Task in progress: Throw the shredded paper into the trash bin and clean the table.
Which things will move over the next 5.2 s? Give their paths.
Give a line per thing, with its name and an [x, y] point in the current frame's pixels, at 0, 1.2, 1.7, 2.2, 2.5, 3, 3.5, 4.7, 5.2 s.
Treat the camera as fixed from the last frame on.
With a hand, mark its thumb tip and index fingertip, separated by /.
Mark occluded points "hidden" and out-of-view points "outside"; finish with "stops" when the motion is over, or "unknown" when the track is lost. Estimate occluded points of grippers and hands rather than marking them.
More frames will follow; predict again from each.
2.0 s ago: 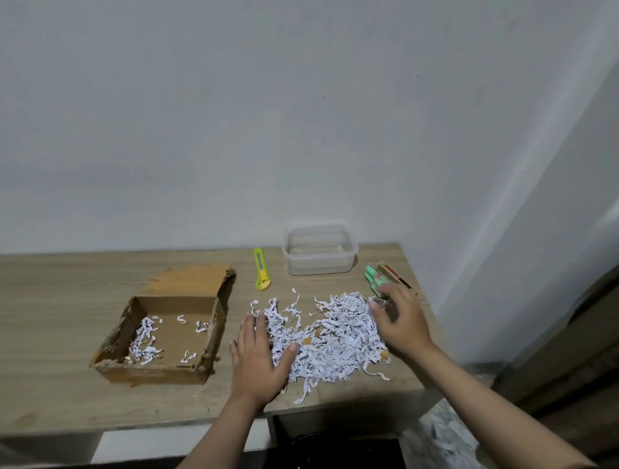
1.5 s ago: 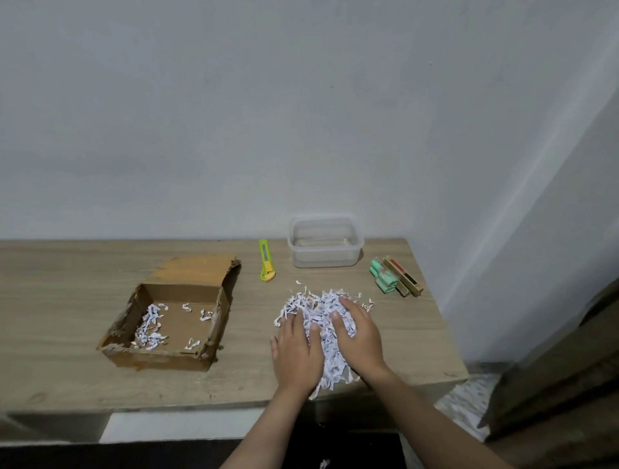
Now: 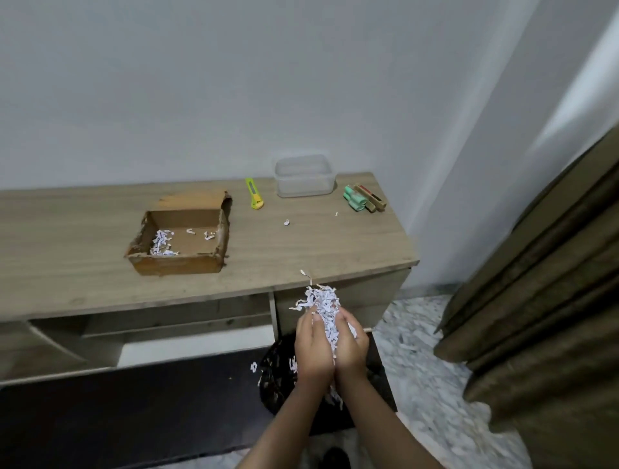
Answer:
pile of shredded white paper: [326, 317] [316, 372] [312, 368] stops
left hand: [315, 314]/[324, 306] [306, 342]/[314, 354] [310, 358]/[312, 371] [293, 296]/[289, 289] [274, 254]/[268, 252] [271, 248]/[259, 237] stops
right hand: [335, 317]/[329, 311] [324, 346]/[319, 343] [332, 354]/[325, 358] [335, 289]/[332, 286] [333, 242]/[333, 234] [303, 222]/[310, 210] [290, 231]/[284, 233] [308, 230]/[301, 229] [318, 263]/[319, 259]

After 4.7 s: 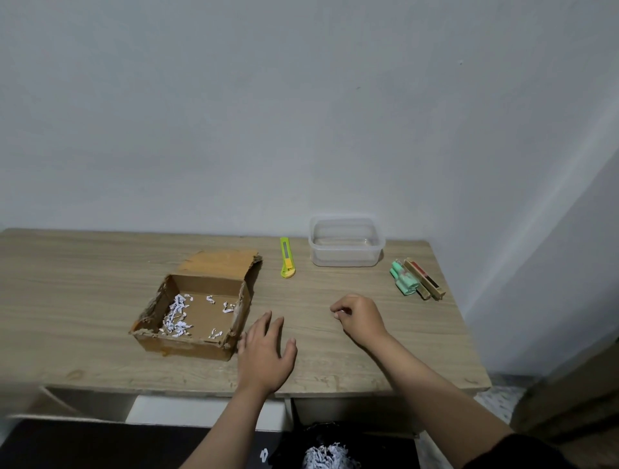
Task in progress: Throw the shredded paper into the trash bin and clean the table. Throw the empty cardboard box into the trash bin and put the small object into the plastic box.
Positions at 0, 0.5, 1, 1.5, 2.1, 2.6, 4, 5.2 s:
brown cardboard box: [195, 311] [195, 311] [195, 311] [195, 311] [202, 311] [199, 305] outside outside
left hand: [293, 338]/[282, 317] [291, 339]/[280, 318] [279, 378]/[279, 346] [229, 393]/[239, 386] [178, 339]/[150, 300] [180, 335]/[145, 299] outside [338, 337]/[320, 312]
right hand: [341, 314]/[333, 311] [347, 371]/[348, 368] outside/[346, 464] [277, 410]/[278, 407] [232, 264]/[245, 261] [237, 263]/[255, 257] outside [419, 327]/[426, 310]

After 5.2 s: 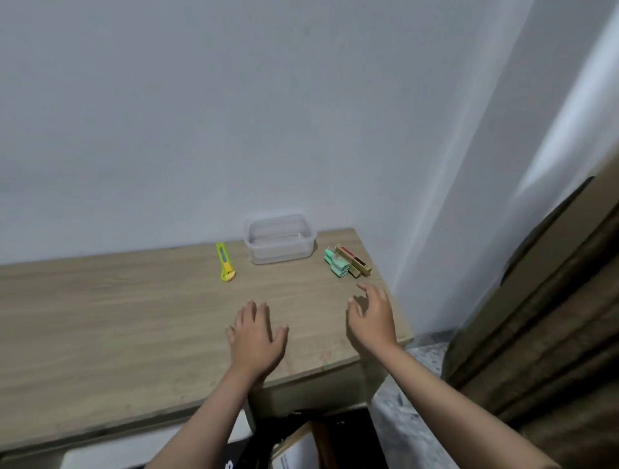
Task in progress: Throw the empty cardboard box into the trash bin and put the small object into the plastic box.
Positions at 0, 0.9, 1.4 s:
slim brown carton with red and black print: [354, 260] [343, 248] hidden
bundle of mint green tubes: [337, 263] [333, 260] [294, 213]
left hand: [284, 324]/[265, 306] [292, 296]/[268, 278] [291, 295]/[267, 276]
right hand: [351, 299]/[356, 283] [329, 265]/[330, 246] [287, 221]/[283, 198]

